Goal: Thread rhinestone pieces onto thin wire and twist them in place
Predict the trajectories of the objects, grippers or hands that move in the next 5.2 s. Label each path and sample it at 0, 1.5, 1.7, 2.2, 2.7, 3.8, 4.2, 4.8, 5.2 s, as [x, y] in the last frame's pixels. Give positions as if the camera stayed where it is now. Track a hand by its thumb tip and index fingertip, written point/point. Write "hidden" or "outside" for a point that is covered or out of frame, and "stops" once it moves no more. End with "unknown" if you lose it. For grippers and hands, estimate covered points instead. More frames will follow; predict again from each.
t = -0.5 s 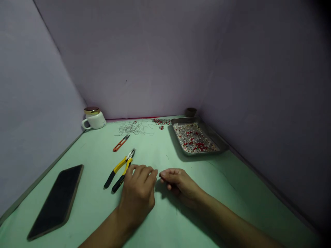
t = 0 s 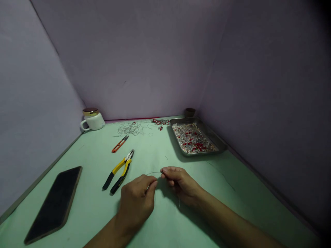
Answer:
yellow and black pliers: [121, 167] [121, 167] [121, 167] [121, 167] [125, 163] [150, 177] [149, 178] [150, 181] [150, 181]
thin wire with rhinestone piece: [161, 173] [160, 179] [159, 182] [160, 179] [171, 161] [174, 161] [171, 164] stops
left hand: [155, 182]/[159, 184] [150, 182]/[157, 184] [147, 181]/[154, 184] [149, 177]/[156, 171] [123, 169]/[120, 170] [144, 184]/[153, 175] [138, 186]/[152, 178] [141, 190]/[153, 181] [139, 195]/[155, 181]
right hand: [162, 172]/[162, 174] [158, 176]/[161, 180] [158, 180]/[162, 184] [159, 176]/[165, 182] [172, 158]/[176, 165] [177, 159]/[177, 167] [176, 164]/[175, 171] stops

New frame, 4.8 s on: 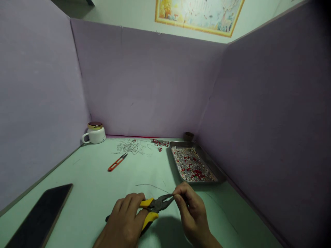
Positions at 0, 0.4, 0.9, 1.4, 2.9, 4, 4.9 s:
yellow and black pliers: [148, 210] [148, 210] [138, 207] [152, 208] [126, 188] [117, 193] [117, 193]
thin wire with rhinestone piece: [173, 195] [173, 194] [178, 184] [177, 184] [172, 185] [164, 198] [158, 206]
left hand: [138, 221]/[151, 210] [134, 227]/[152, 211] [125, 230]/[147, 219] [134, 245]/[160, 224] [116, 203]/[124, 198] [162, 214]/[153, 234] [155, 208]/[158, 216]
right hand: [177, 193]/[175, 200] [176, 193]/[175, 200] [183, 179]/[185, 186] [180, 183]/[179, 188] [174, 183]/[175, 188] [168, 192]/[167, 201] [157, 203]/[157, 207]

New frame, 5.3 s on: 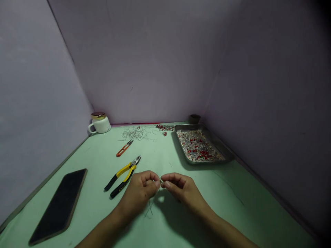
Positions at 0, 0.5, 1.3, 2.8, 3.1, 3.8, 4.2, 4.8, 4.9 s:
thin wire with rhinestone piece: [161, 182] [161, 181] [161, 182] [162, 186] [161, 183] [160, 186] [155, 176] stops
left hand: [161, 182]/[160, 187] [163, 180]/[159, 186] [159, 186]/[157, 190] [161, 188]/[160, 193] [160, 185]/[159, 191] [158, 183]/[158, 191] [152, 174]/[152, 181] [158, 180]/[158, 185] [158, 181]/[157, 188]
right hand: [162, 183]/[161, 179] [160, 192]/[163, 195] [159, 189]/[165, 194] [161, 188]/[166, 196] [161, 189]/[165, 195] [158, 192]/[163, 194] [181, 176]/[180, 177] [161, 187]/[158, 196] [160, 190]/[157, 198]

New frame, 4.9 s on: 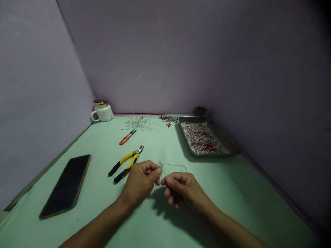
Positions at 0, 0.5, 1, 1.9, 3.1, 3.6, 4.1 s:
thin wire with rhinestone piece: [161, 165] [163, 169] [161, 167] [159, 165] [160, 166] [158, 170] [156, 172]
right hand: [164, 178]/[160, 185] [163, 179]/[166, 186] [164, 178]/[163, 187] [163, 178]/[164, 185] [164, 184]/[164, 196] [162, 187]/[162, 196] [160, 190]/[159, 198]

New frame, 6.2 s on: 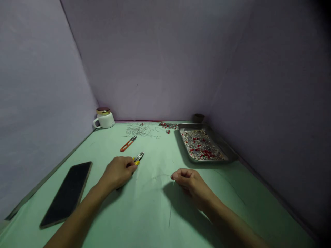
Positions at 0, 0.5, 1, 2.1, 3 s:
yellow and black pliers: [136, 163] [132, 165] [155, 174] [161, 178] [160, 180]
thin wire with rhinestone piece: [171, 177] [182, 161] [185, 160] [182, 168] [181, 170]
left hand: [135, 166]/[133, 172] [127, 177]/[130, 172] [142, 194]/[161, 178] [145, 195]/[165, 180] [142, 199]/[165, 183]
right hand: [172, 176]/[174, 180] [185, 161]/[183, 161] [187, 161]/[185, 160] [183, 169]/[183, 170] [182, 168]/[182, 170]

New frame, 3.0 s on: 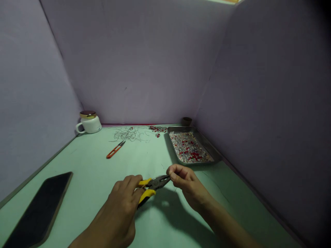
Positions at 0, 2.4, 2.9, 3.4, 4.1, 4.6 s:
yellow and black pliers: [146, 189] hidden hidden hidden [114, 168] [107, 175]
thin wire with rhinestone piece: [169, 176] [164, 177] [164, 177] [173, 166] [156, 188] [153, 191]
right hand: [169, 174]/[170, 176] [163, 174]/[166, 179] [162, 174]/[166, 180] [173, 166]/[178, 169] [157, 188]/[163, 191] [153, 191]/[160, 195]

